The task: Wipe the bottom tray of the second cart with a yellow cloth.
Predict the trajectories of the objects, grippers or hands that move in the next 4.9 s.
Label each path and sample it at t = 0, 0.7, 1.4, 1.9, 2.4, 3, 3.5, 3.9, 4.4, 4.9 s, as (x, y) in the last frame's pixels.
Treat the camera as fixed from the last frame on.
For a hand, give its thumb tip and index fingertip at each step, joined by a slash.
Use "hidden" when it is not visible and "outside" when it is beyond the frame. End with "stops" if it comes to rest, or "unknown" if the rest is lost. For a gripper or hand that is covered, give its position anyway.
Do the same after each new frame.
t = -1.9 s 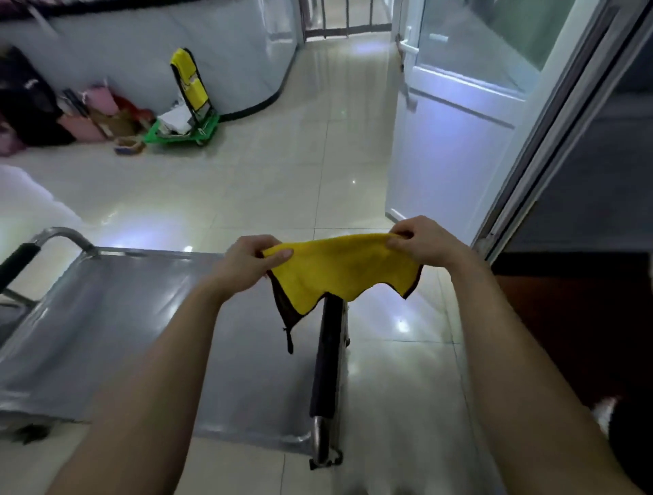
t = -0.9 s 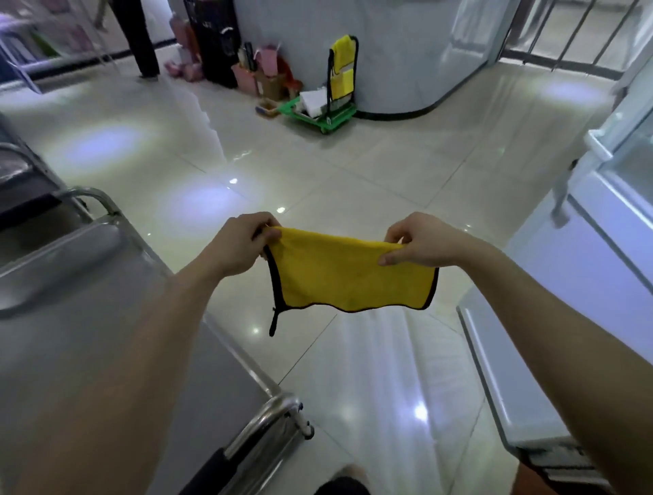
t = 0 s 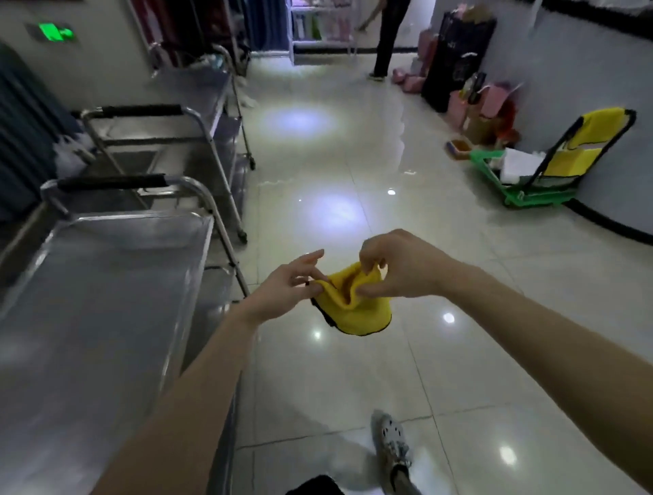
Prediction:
yellow cloth with black trim: (354, 303) (234, 331) (258, 439) (249, 466) (240, 466) (201, 476) (207, 473) (182, 482) outside (190, 428)
left hand: (321, 288)/(328, 287) (205, 346)/(210, 335) (250, 451)/(230, 470) (249, 475)/(237, 477) (246, 471)/(226, 477) (227, 491)/(210, 486) outside outside outside outside
right hand: (359, 293)/(370, 278) (244, 301)/(225, 293) (242, 421)/(235, 423) (229, 455)/(233, 452) (235, 452)/(227, 450) (222, 449)/(210, 457) (223, 492)/(202, 494) outside outside (194, 451)/(176, 443)

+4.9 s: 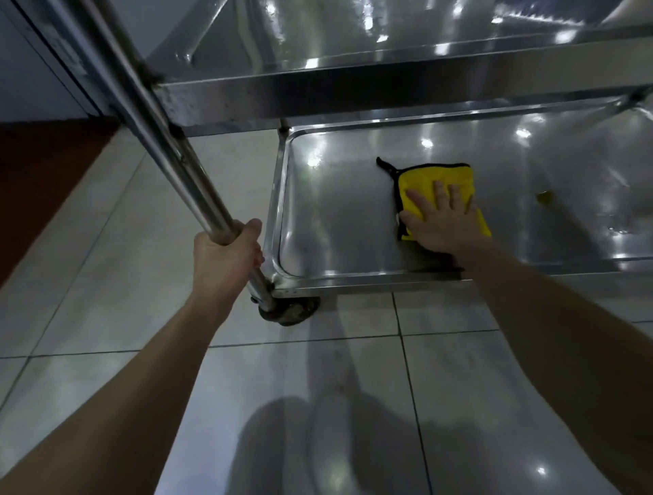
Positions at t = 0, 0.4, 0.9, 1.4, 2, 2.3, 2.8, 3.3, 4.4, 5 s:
yellow cloth with black trim: (439, 199) (304, 182) (413, 220) (319, 186) (479, 222) (471, 223) (538, 218) (570, 149) (592, 212) outside
left hand: (255, 222)/(255, 244) (250, 220)/(246, 249) (252, 221)/(251, 239) (249, 219)/(244, 247) (260, 225)/(218, 246) (394, 243)/(373, 229) (431, 217)/(394, 199) (434, 222)/(406, 198) (542, 208)/(518, 182) (537, 217)/(499, 198)
right hand: (402, 211)/(413, 190) (276, 201)/(283, 181) (393, 243)/(391, 215) (287, 206)/(298, 184) (455, 247)/(452, 219) (444, 245)/(442, 218) (514, 238)/(507, 209) (527, 159)/(540, 145) (567, 229)/(557, 204) (640, 174)/(638, 156)

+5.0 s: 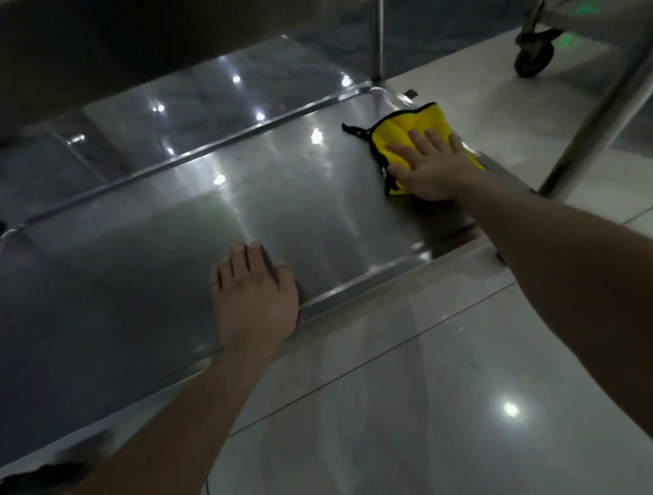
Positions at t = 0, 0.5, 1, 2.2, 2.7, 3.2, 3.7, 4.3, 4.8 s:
yellow cloth with black trim: (420, 143) (311, 203) (417, 151) (367, 224) (342, 226) (190, 274) (145, 246) (137, 327) (1, 391)
left hand: (274, 264)/(248, 246) (266, 265)/(251, 252) (271, 269)/(252, 250) (250, 267)/(255, 241) (92, 340)/(86, 315) (81, 342)/(71, 314) (63, 347)/(48, 315) outside outside
right hand: (388, 166)/(392, 144) (294, 232)/(286, 206) (385, 172)/(389, 148) (341, 257)/(335, 223) (306, 258)/(310, 221) (190, 308)/(179, 276) (116, 276)/(119, 249) (85, 386)/(100, 324) outside

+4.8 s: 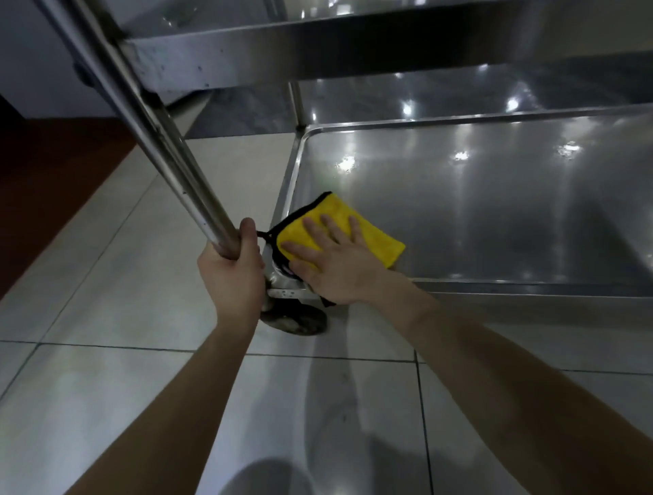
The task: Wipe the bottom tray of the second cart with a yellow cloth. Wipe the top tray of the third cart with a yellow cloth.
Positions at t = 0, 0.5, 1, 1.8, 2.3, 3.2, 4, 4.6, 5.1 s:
yellow cloth with black trim: (334, 241) (350, 171) (384, 268) outside hidden hidden hidden hidden hidden
left hand: (246, 221)/(250, 249) (249, 229)/(249, 263) (260, 228)/(250, 244) unknown
right hand: (295, 263)/(287, 240) (311, 180)/(320, 164) (372, 315)/(344, 269) outside unknown

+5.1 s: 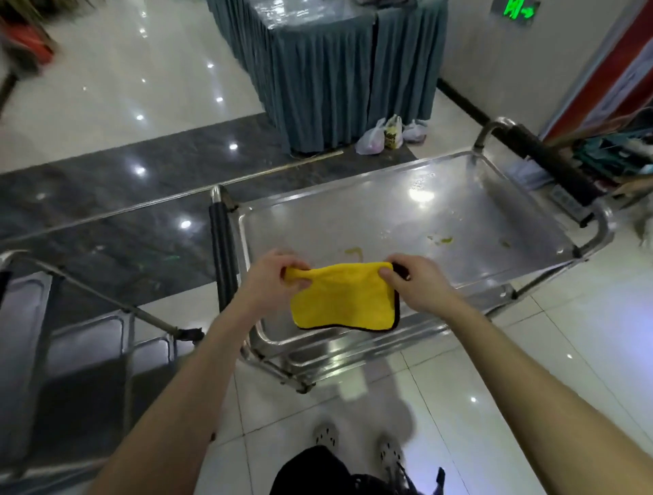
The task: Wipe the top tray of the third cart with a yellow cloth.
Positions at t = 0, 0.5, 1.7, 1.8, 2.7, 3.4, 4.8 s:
yellow cloth with black trim: (345, 297) (325, 298) (265, 213) (266, 228) (377, 254) (274, 288) (360, 288)
left hand: (307, 286)/(306, 271) (249, 276)/(238, 261) (226, 243)/(210, 221) (227, 241)/(211, 220) (235, 249)/(216, 222) stops
right hand: (382, 270)/(386, 277) (329, 310)/(332, 282) (242, 226)/(247, 208) (243, 240)/(248, 223) (353, 261)/(363, 240) (254, 309)/(251, 283) (343, 306)/(343, 278)

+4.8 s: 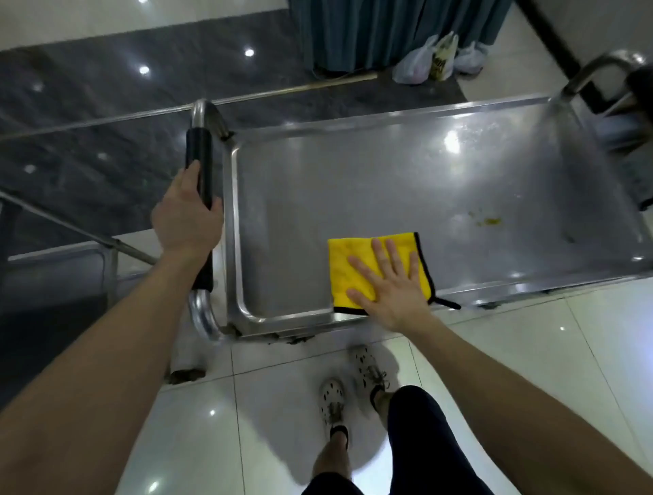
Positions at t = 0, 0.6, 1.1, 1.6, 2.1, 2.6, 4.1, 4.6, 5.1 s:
yellow cloth with black trim: (377, 272) (448, 267) (576, 211) (466, 216) (550, 123) (442, 134) (464, 252) (596, 237) (462, 256)
left hand: (220, 199)/(193, 161) (405, 257)/(403, 187) (418, 257)/(411, 190) (413, 255)/(407, 186) (416, 253)/(414, 182) (414, 254)/(413, 183) (413, 261)/(411, 191) (413, 261)/(407, 193) (381, 273)/(365, 208)
right hand: (353, 290)/(358, 255) (416, 278)/(433, 244) (542, 209)/(562, 189) (447, 238)/(442, 207) (520, 118)/(531, 106) (425, 147)/(420, 127) (443, 274)/(442, 241) (558, 236)/(581, 215) (432, 280)/(438, 243)

